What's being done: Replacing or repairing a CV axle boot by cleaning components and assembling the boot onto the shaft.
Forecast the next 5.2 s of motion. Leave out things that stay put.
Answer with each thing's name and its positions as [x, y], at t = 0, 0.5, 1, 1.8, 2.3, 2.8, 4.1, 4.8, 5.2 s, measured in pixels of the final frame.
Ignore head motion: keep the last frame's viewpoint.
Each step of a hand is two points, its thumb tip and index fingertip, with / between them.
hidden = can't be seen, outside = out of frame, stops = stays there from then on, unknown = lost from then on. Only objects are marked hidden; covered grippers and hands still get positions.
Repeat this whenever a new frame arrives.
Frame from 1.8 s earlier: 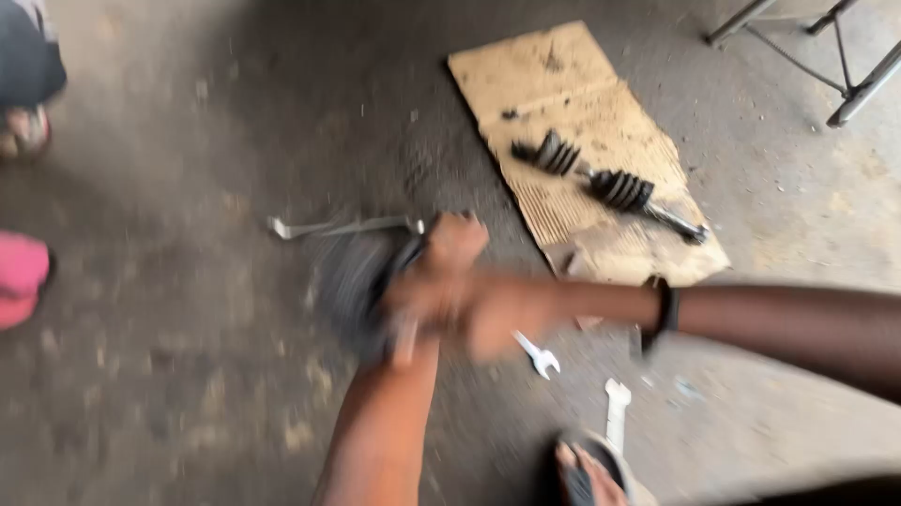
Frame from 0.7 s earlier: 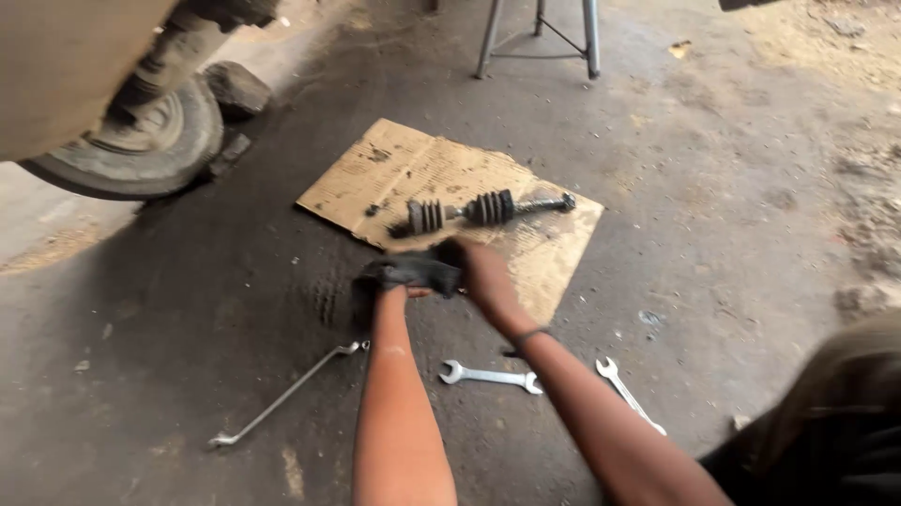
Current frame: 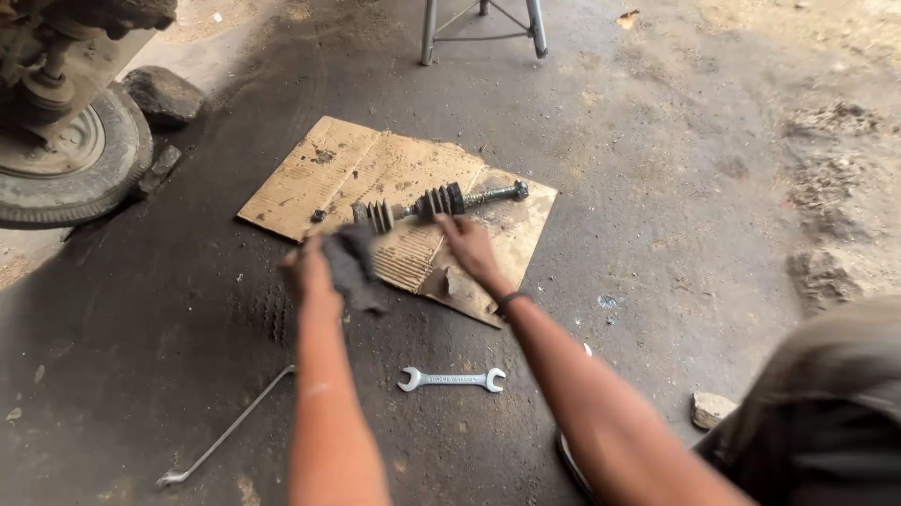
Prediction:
dark cloth rag: [352, 264] [328, 354] [341, 361] stops
CV axle shaft with rubber boots: [434, 205] [430, 212] [441, 211] [442, 224] [417, 230] [390, 227] [386, 248] stops
metal hex nut: [520, 190] [522, 193] [491, 252] stops
left hand: [326, 226]/[335, 245] [383, 352]/[364, 347] [399, 321]/[378, 315] [377, 272]/[366, 270] [334, 292]/[329, 303] [322, 288]/[326, 302] [332, 252]/[340, 274] [347, 267]/[340, 277] [331, 267]/[327, 280]
right hand: [457, 217]/[454, 223] [500, 198]/[514, 186] [502, 222]/[501, 205] [512, 239]/[511, 215] [462, 233]/[468, 205] [356, 232]/[351, 191] [393, 281]/[383, 263] [396, 292]/[389, 275] [396, 292]/[389, 273]

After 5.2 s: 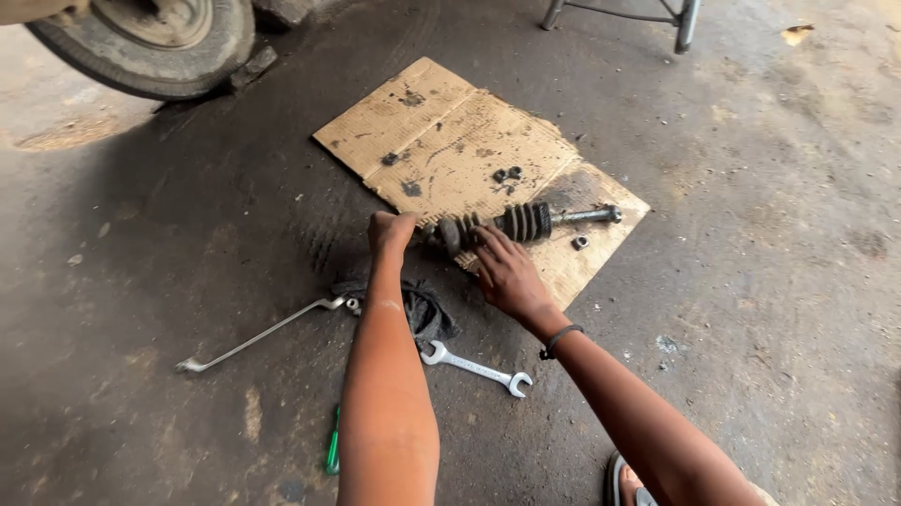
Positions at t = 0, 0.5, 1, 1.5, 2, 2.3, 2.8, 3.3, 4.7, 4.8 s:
dark cloth rag: [422, 309] [423, 330] [482, 310] [543, 317] [581, 293] [595, 292] [485, 387] [545, 330] [587, 379] [580, 357]
CV axle shaft with rubber boots: [515, 225] [523, 259] [756, 363] stops
metal hex nut: [579, 243] [579, 243] [579, 243] [579, 243] [579, 243] [579, 243] [579, 243] [579, 243] [527, 235] [535, 236]
left hand: [417, 219]/[409, 230] [410, 311]/[391, 297] [445, 227]/[446, 245] [452, 189]/[453, 213] [493, 228]/[475, 239] [490, 230]/[469, 236] [454, 259]/[441, 253] [501, 267]/[493, 254] [511, 233]/[533, 241] [514, 232]/[546, 245]
right hand: [477, 265]/[475, 243] [467, 262]/[464, 237] [463, 259]/[444, 261] [534, 252]/[531, 252] [597, 230]/[586, 215] [618, 205]/[614, 194] [436, 298]/[420, 266] [517, 200]/[514, 187] [540, 255]/[530, 224] [552, 244]/[522, 243]

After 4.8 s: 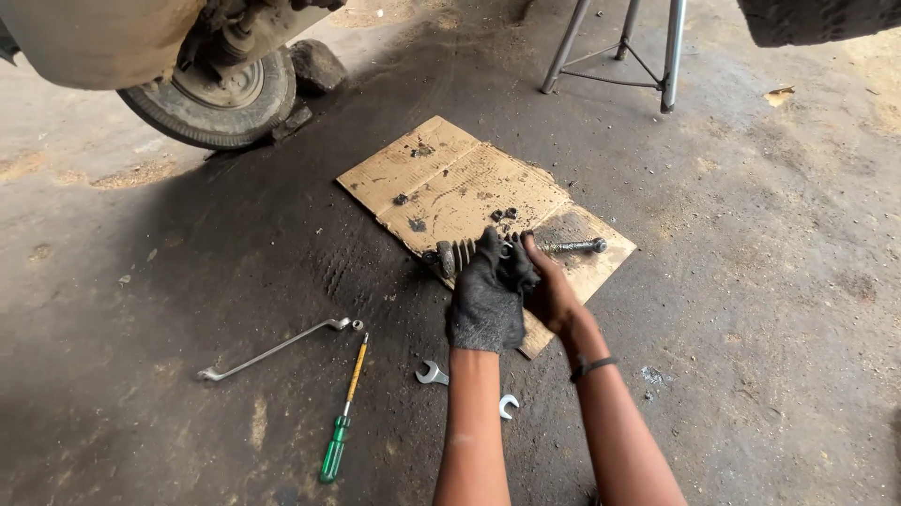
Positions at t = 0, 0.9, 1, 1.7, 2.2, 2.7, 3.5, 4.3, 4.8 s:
dark cloth rag: [489, 295] [487, 264] [487, 263] [471, 268] [471, 247] [473, 255] [481, 240] [482, 244] [468, 243]
metal hex nut: [507, 247] hidden hidden [481, 235] [487, 227] [492, 220] hidden hidden hidden
left hand: [479, 234]/[506, 246] [480, 211]/[511, 209] [484, 211]/[511, 212] [468, 217]/[478, 219] [494, 206]/[485, 227] [480, 199]/[471, 218] [504, 210]/[497, 210] [507, 200]/[506, 198] [498, 207]/[499, 211]
right hand: [517, 249]/[496, 253] [515, 241]/[504, 240] [517, 236]/[508, 235] [496, 236]/[488, 236] [525, 241]/[526, 239] [515, 223]/[502, 212] [540, 239]/[555, 220] [527, 206]/[522, 194] [517, 217]/[515, 210]

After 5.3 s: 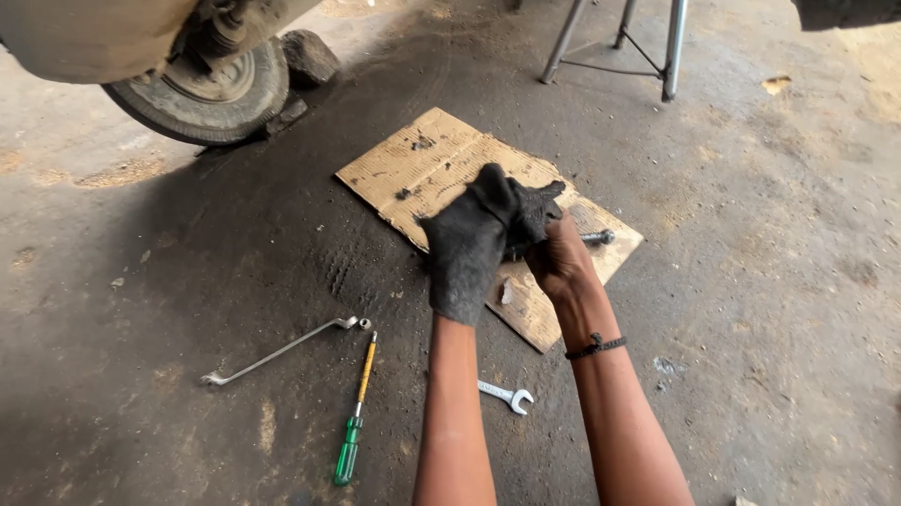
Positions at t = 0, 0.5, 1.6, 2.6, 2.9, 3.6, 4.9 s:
left hand: [455, 206]/[475, 178] [518, 224]/[497, 195] [502, 220]/[487, 197] [492, 220]/[479, 210] [477, 223]/[473, 212] [521, 230]/[499, 216] [486, 216]/[490, 211]
right hand: [526, 227]/[534, 205] [524, 212]/[519, 199] [524, 206]/[518, 204] [523, 214]/[516, 214] [523, 231]/[518, 225] [525, 209]/[520, 216] [525, 217]/[522, 217]

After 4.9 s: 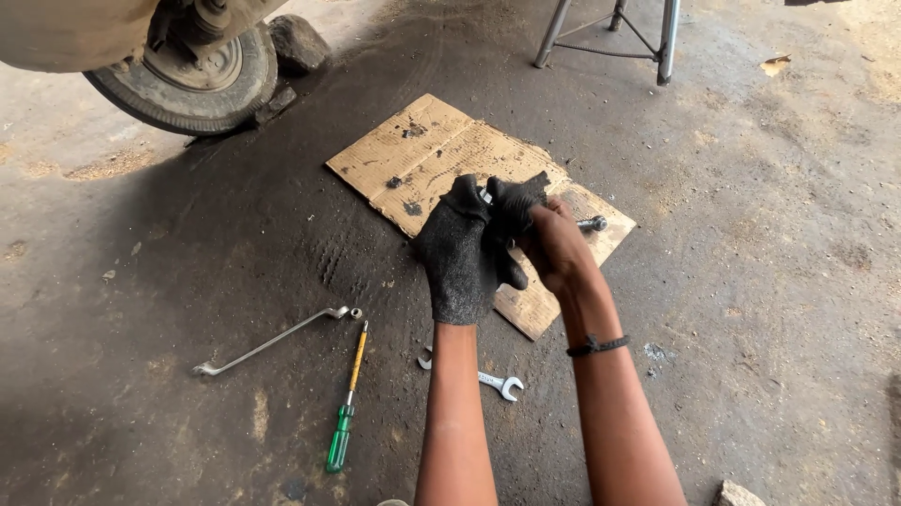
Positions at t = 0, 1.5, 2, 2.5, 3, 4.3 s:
dark cloth rag: [472, 243] [507, 275] [600, 255] [544, 305] [535, 264] [475, 258]
metal hex nut: [394, 181] [394, 181] [394, 181] [394, 181] [394, 181] [460, 218]
left hand: [482, 204]/[487, 199] [482, 241]/[486, 255] [503, 245]/[512, 255] [473, 200]/[470, 207] [399, 206]/[393, 204] [468, 215]/[463, 220]
right hand: [522, 205]/[519, 206] [508, 264]/[505, 264] [643, 246]/[615, 226] [571, 277]/[549, 274] [560, 236]/[524, 230] [481, 223]/[470, 230]

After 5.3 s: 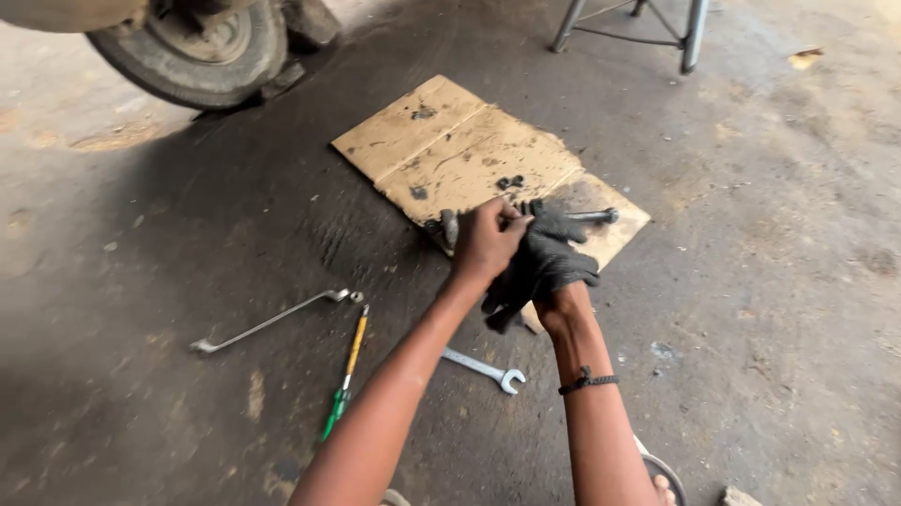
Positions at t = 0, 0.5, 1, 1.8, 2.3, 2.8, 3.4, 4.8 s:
dark cloth rag: [542, 260] [531, 264] [528, 267] [485, 258] [408, 272] [426, 290] [425, 301] [441, 300]
left hand: [533, 216]/[521, 227] [479, 269]/[477, 275] [344, 316]/[353, 318] [432, 258]/[412, 278] [336, 211]/[340, 238] [407, 294]/[419, 291] [399, 293]/[409, 274] [396, 287]/[409, 265]
right hand: [546, 234]/[535, 235] [525, 235]/[514, 244] [520, 223]/[516, 236] [505, 195]/[459, 208] [426, 233]/[412, 237] [422, 241]/[406, 236] [410, 277]/[402, 254] [452, 270]/[444, 267]

